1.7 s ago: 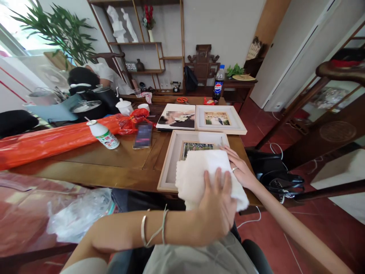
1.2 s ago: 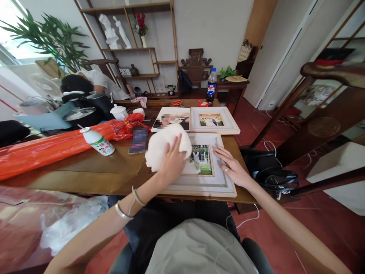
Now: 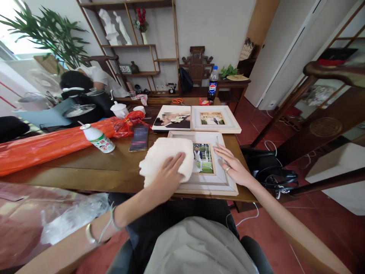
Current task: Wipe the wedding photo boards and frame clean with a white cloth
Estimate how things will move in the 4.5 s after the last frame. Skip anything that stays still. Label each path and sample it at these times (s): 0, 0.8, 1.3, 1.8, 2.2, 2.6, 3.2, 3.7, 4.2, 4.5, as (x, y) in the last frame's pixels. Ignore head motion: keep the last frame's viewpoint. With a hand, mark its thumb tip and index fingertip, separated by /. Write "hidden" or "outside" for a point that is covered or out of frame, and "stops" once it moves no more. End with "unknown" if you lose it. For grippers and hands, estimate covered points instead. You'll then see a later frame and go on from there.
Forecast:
white cloth: (167, 160) (173, 183) (171, 137) (180, 170) (179, 138) (192, 185) (192, 149) (199, 170) (212, 137) (195, 136)
left hand: (178, 178)/(179, 179) (193, 206)/(192, 201) (184, 152)/(185, 149) (199, 195)/(197, 188) (193, 154)/(194, 151) (213, 210)/(211, 199) (205, 163)/(206, 160) (218, 193)/(217, 184) (217, 147)/(219, 150) (199, 150)/(200, 153)

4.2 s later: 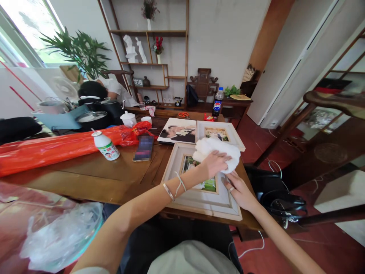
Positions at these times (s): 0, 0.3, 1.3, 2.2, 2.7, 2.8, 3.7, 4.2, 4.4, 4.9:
white cloth: (217, 154) (200, 151) (167, 193) (161, 199) (167, 149) (168, 152) (172, 148) (176, 183) (173, 156) (187, 190)
left hand: (221, 165)/(223, 168) (203, 166)/(204, 169) (184, 218)/(188, 211) (182, 217)/(184, 210) (181, 159)/(180, 158) (179, 165)/(181, 162) (183, 162)/(185, 159) (191, 210)/(193, 203) (187, 171)/(188, 168) (203, 216)/(205, 207)

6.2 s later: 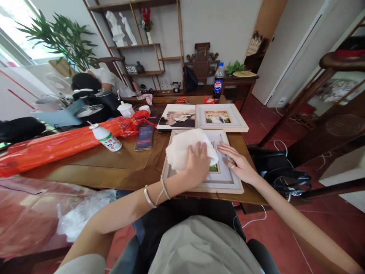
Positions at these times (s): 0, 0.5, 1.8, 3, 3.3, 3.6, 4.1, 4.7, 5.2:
white cloth: (190, 150) (207, 135) (169, 158) (167, 146) (172, 168) (170, 133) (174, 181) (181, 149) (186, 147)
left hand: (207, 165)/(208, 159) (210, 147)/(217, 148) (185, 177)/(186, 175) (181, 160)/(182, 157) (189, 187)/(191, 183) (183, 145)/(184, 142) (194, 201)/(194, 194) (191, 163)/(195, 160) (198, 162)/(201, 159)

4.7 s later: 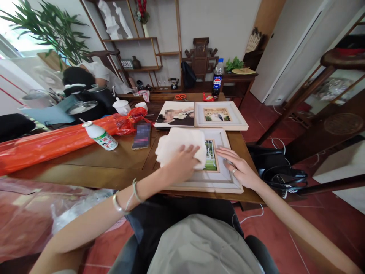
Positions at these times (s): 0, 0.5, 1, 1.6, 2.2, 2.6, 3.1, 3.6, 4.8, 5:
white cloth: (181, 148) (185, 146) (199, 167) (193, 149) (172, 135) (167, 164) (164, 142) (176, 171) (171, 142) (176, 134)
left hand: (190, 162)/(195, 159) (197, 161)/(201, 159) (219, 185)/(220, 180) (210, 155)/(210, 152) (179, 147)/(185, 148) (186, 181)/(186, 178) (172, 155)/(179, 153) (183, 195)/(189, 193) (189, 158)/(186, 158) (190, 146)/(187, 145)

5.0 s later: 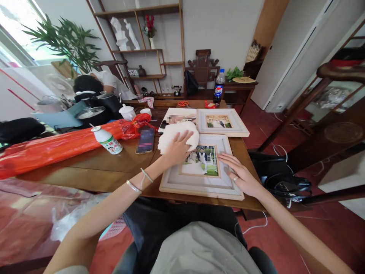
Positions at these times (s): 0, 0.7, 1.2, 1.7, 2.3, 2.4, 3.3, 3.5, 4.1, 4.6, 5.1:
white cloth: (179, 139) (187, 157) (200, 169) (194, 154) (189, 139) (173, 139) (175, 136) (175, 146) (174, 138) (178, 181) (185, 140)
left hand: (192, 151)/(189, 150) (205, 172)/(203, 170) (219, 190)/(218, 183) (214, 170)/(213, 162) (191, 152)/(199, 154) (178, 149)/(186, 151) (185, 151)/(184, 151) (187, 163)/(187, 161) (187, 152)/(185, 151) (198, 203)/(196, 196) (200, 153)/(198, 151)

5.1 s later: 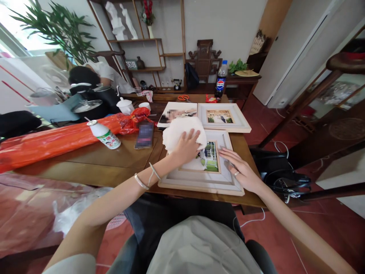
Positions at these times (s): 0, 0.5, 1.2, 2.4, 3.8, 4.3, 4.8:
white cloth: (184, 135) (192, 161) (205, 173) (172, 134) (169, 180) (174, 133) (177, 167)
left hand: (200, 149)/(198, 147) (209, 180)/(209, 174) (228, 198)/(220, 190) (178, 145)/(185, 146) (184, 205)/(186, 200) (181, 147)/(185, 147) (187, 191)/(190, 189)

